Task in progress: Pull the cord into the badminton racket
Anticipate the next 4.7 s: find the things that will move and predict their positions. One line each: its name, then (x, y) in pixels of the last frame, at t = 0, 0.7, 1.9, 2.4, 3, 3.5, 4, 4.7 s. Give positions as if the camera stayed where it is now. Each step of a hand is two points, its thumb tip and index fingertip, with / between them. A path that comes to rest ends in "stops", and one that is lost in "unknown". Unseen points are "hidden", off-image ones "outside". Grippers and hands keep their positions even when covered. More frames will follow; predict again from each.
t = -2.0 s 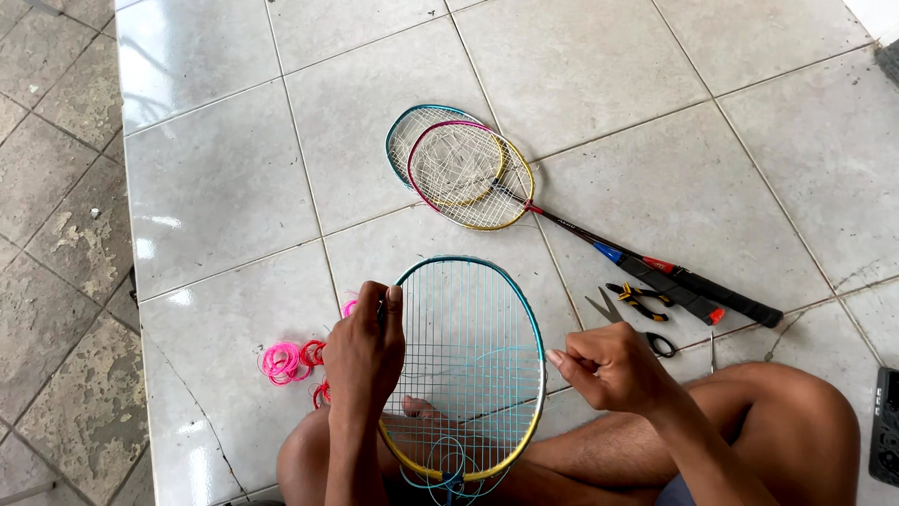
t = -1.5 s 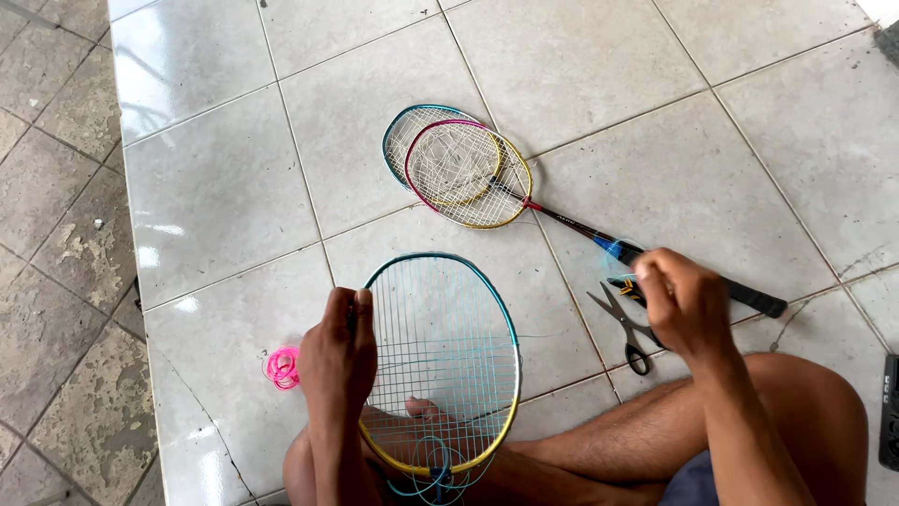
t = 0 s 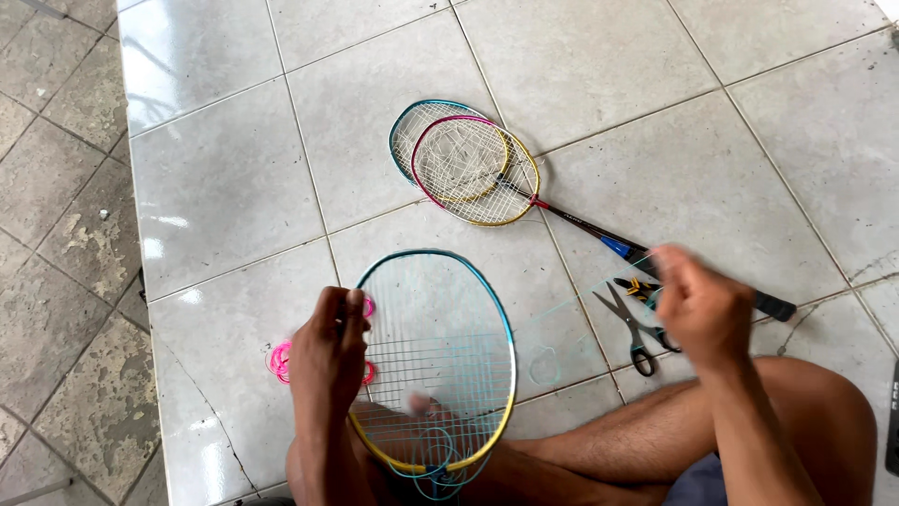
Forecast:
light blue racket cord: (579, 309) (547, 326) (552, 327) (539, 322) (536, 322) (535, 323) (527, 326) (555, 329)
left hand: (353, 294)/(359, 316) (374, 291)/(375, 312) (512, 344)/(512, 346) (506, 326)/(506, 330) (503, 328)/(506, 332) (495, 336)/(508, 339) (485, 332)/(488, 341) (533, 346)/(525, 355)
right hand: (666, 260)/(657, 248) (537, 353)/(533, 352) (629, 288)/(624, 291) (530, 349)/(523, 355) (529, 348)/(521, 350) (520, 351)/(526, 348) (516, 352)/(519, 342) (600, 310)/(594, 318)

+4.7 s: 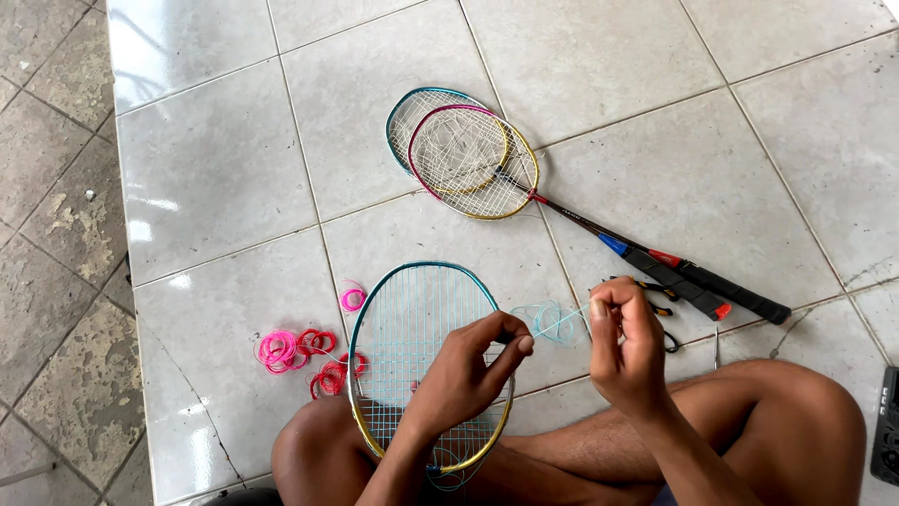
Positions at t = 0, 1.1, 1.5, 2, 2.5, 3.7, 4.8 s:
teal and yellow badminton racket with blue strings: (428, 368) (433, 367) (436, 368) (438, 368) (439, 370) (450, 378) (471, 384)
light blue racket cord: (553, 323) (535, 324) (535, 321) (531, 319) (544, 326) (591, 324) (591, 337)
left hand: (531, 340)/(522, 349) (525, 326)/(526, 330) (529, 334)/(532, 336) (525, 330)/(524, 338) (521, 326)/(523, 337) (394, 284)/(382, 316) (544, 367)/(537, 373)
right hand: (600, 305)/(594, 313) (545, 332)/(541, 338) (548, 326)/(543, 326) (541, 327)/(540, 326) (544, 371)/(555, 400) (648, 290)/(717, 324) (609, 325)/(595, 311)

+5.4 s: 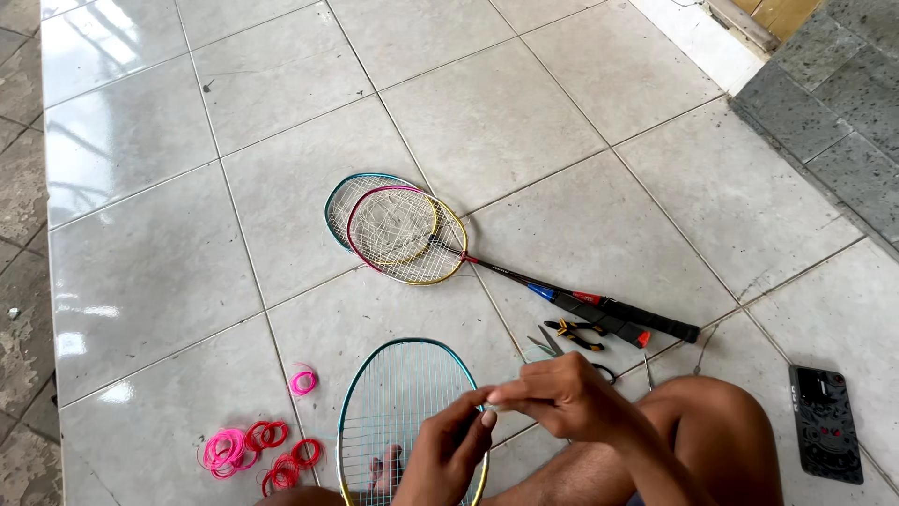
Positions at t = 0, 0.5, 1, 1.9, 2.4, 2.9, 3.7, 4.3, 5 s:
teal and yellow badminton racket with blue strings: (413, 439) (412, 436) (412, 436) (412, 436) (412, 436) (412, 436) (427, 437) (426, 437) (433, 441)
light blue racket cord: (494, 406) (569, 360) (568, 392) (571, 400) (618, 408) (597, 454) (502, 412) (541, 452) (544, 473)
left hand: (493, 414)/(508, 398) (490, 444)/(493, 383) (505, 492)/outside outside unknown
right hand: (503, 403)/(490, 398) (577, 320)/(569, 314) (622, 292)/(613, 287) (610, 293)/(607, 288) (683, 265)/(685, 266) (691, 261)/(705, 276) (516, 396)/(523, 411) (504, 416)/(515, 432) (495, 417)/(491, 396)

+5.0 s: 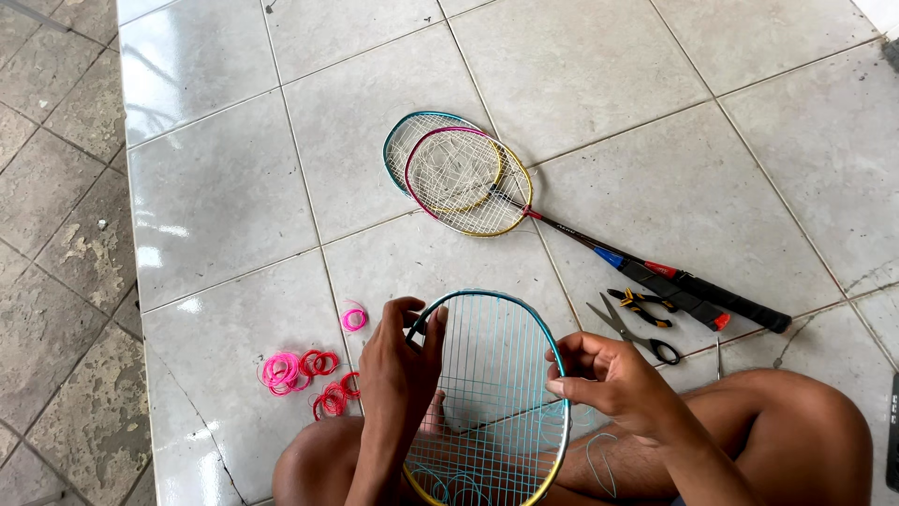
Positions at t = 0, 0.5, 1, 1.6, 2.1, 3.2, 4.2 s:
teal and yellow badminton racket with blue strings: (485, 403) (490, 405) (497, 409) (535, 413) (544, 414) (565, 423) (573, 425)
light blue racket cord: (597, 453) (551, 396) (555, 409) (599, 380) (599, 382) (613, 381) (626, 393)
left hand: (440, 312)/(420, 310) (432, 323)/(437, 318) (455, 333)/(461, 322) (488, 335)/(498, 323) (503, 338)/(511, 327) (513, 361)/(532, 341) (523, 344)/(524, 342)
right hand: (550, 387)/(546, 365) (552, 388)/(541, 349) (546, 380)/(538, 335) (577, 345)/(564, 299) (566, 342)/(559, 300) (556, 344)/(545, 311) (531, 353)/(526, 340)

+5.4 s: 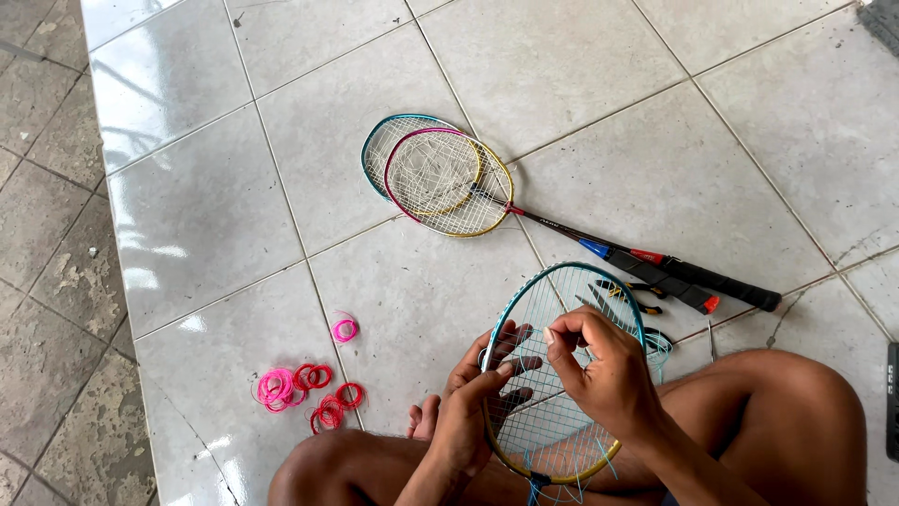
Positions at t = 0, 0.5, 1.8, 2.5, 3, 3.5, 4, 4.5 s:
teal and yellow badminton racket with blue strings: (562, 372) (567, 377) (561, 375) (456, 384) (467, 396) (468, 396) (469, 395) (481, 399)
light blue racket cord: (649, 351) (650, 352) (522, 352) (588, 328) (562, 356) (567, 392) (567, 393) (577, 385)
left hand: (510, 368)/(514, 325) (515, 377)/(525, 334) (526, 384)/(491, 318) (406, 294)/(397, 320) (416, 300)/(409, 317) (415, 301)/(409, 316) (417, 300)/(413, 316) (432, 304)/(423, 323)
right hand: (551, 336)/(557, 337) (543, 338)/(546, 342) (531, 338)/(533, 306) (663, 292)/(649, 300) (571, 337)/(568, 339) (558, 366)/(563, 376) (559, 364)/(560, 375) (558, 381)/(557, 351)

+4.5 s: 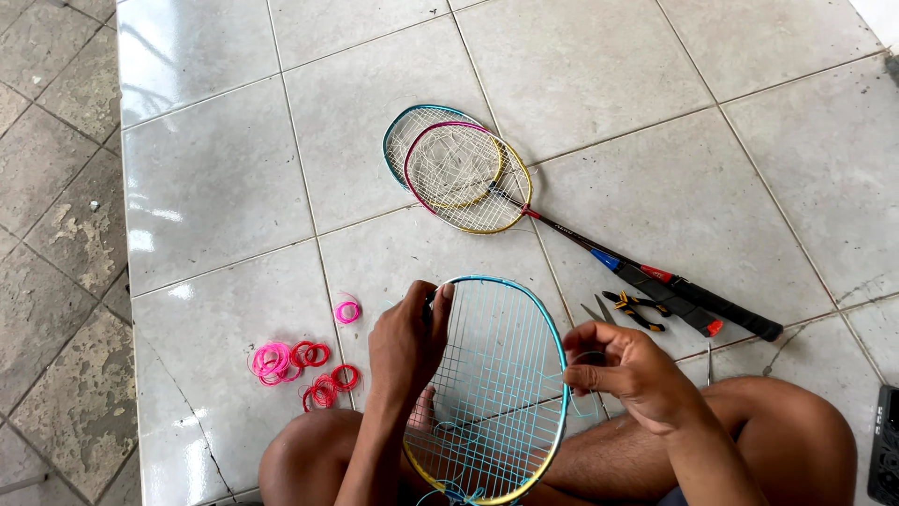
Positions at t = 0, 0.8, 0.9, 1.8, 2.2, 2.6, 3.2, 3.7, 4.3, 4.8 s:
teal and yellow badminton racket with blue strings: (486, 389) (496, 391) (494, 392) (512, 388) (510, 395) (513, 396) (528, 403) (534, 406) (552, 414) (557, 416)
light blue racket cord: (583, 387) (598, 403) (564, 387) (561, 383) (491, 445) (492, 447) (500, 457) (507, 457) (538, 453) (552, 458)
left hand: (448, 290)/(435, 308) (464, 300)/(437, 310) (460, 310)/(453, 307) (463, 311)/(472, 291) (475, 321)/(479, 299) (484, 325)/(489, 303) (494, 328)/(500, 308) (501, 331)/(507, 309) (513, 333)/(521, 312) (518, 337)/(527, 315)
right hand: (564, 380)/(565, 351) (562, 372)/(548, 352) (551, 368)/(547, 349) (571, 363)/(554, 323) (551, 362)/(547, 331) (553, 361)/(548, 334) (563, 352)/(556, 317) (564, 334)/(560, 298) (566, 331)/(554, 294) (556, 335)/(544, 297)

